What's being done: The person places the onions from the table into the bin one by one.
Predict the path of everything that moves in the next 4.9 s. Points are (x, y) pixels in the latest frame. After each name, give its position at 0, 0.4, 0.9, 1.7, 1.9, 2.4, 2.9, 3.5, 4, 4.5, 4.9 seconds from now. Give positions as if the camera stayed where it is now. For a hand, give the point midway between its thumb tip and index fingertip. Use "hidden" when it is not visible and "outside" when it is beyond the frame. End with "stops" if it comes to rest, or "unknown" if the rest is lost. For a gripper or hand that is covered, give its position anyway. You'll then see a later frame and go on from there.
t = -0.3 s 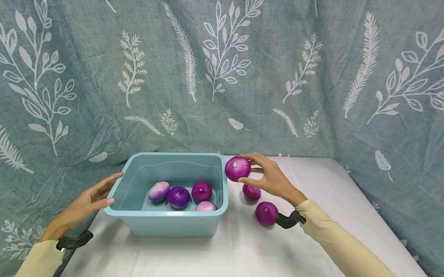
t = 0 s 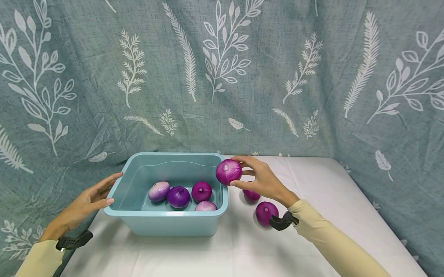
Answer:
purple onion with pale streaks: (228, 172) (221, 173) (181, 191) stops
round magenta onion: (266, 213) (266, 213) (266, 213) (266, 213) (266, 213) (267, 213) (267, 213) (267, 208) (265, 199) (262, 190) (256, 186)
right hand: (236, 170) (230, 171) (241, 177) (273, 204) (273, 207) (272, 209) (272, 210) (273, 205) (271, 197) (268, 189) (262, 184)

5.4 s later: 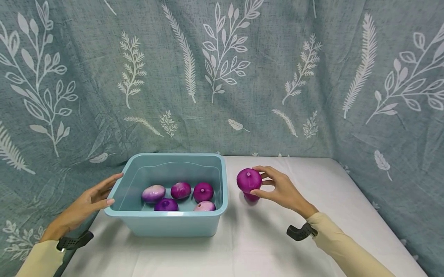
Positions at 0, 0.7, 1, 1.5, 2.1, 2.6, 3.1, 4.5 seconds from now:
round magenta onion: (249, 181) (239, 175) (233, 174) (220, 174) (183, 209) stops
right hand: (256, 180) (246, 175) (241, 174) (230, 175) (240, 173) (255, 180) (256, 187) (257, 185)

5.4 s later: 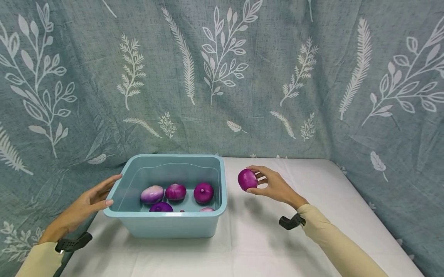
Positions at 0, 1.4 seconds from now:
oval magenta onion: (248, 180) (233, 171)
right hand: (251, 179) (238, 171)

